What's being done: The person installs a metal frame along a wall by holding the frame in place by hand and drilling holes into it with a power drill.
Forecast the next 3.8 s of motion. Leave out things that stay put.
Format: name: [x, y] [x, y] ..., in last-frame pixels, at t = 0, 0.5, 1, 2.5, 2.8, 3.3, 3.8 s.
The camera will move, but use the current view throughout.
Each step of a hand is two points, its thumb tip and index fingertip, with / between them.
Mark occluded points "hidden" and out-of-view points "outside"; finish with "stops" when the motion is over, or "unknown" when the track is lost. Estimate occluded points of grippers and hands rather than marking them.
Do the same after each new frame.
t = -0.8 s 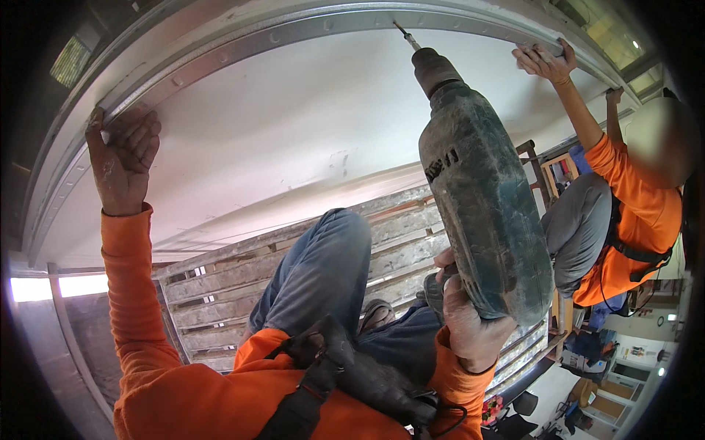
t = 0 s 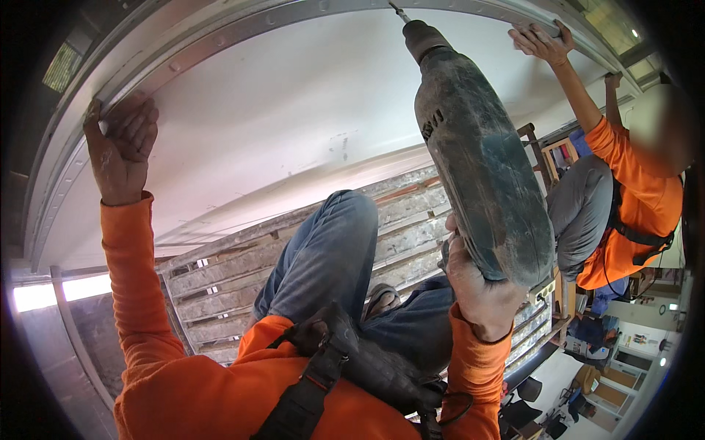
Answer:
dark teal power drill: [478, 163] [481, 148] [477, 140] [529, 223] [512, 316] [476, 355] [480, 344]
left hand: [97, 106]/[136, 96] [98, 107]/[137, 98] [99, 105]/[138, 97] [119, 109]/[165, 93] [368, 189]/[372, 191] [364, 255]/[359, 246] [393, 251]/[392, 249]
right hand: [459, 258]/[498, 177] [465, 241]/[499, 164] [467, 227]/[502, 147] [519, 276]/[537, 247] [507, 341]/[502, 332] [473, 359]/[465, 362] [477, 351]/[464, 349]

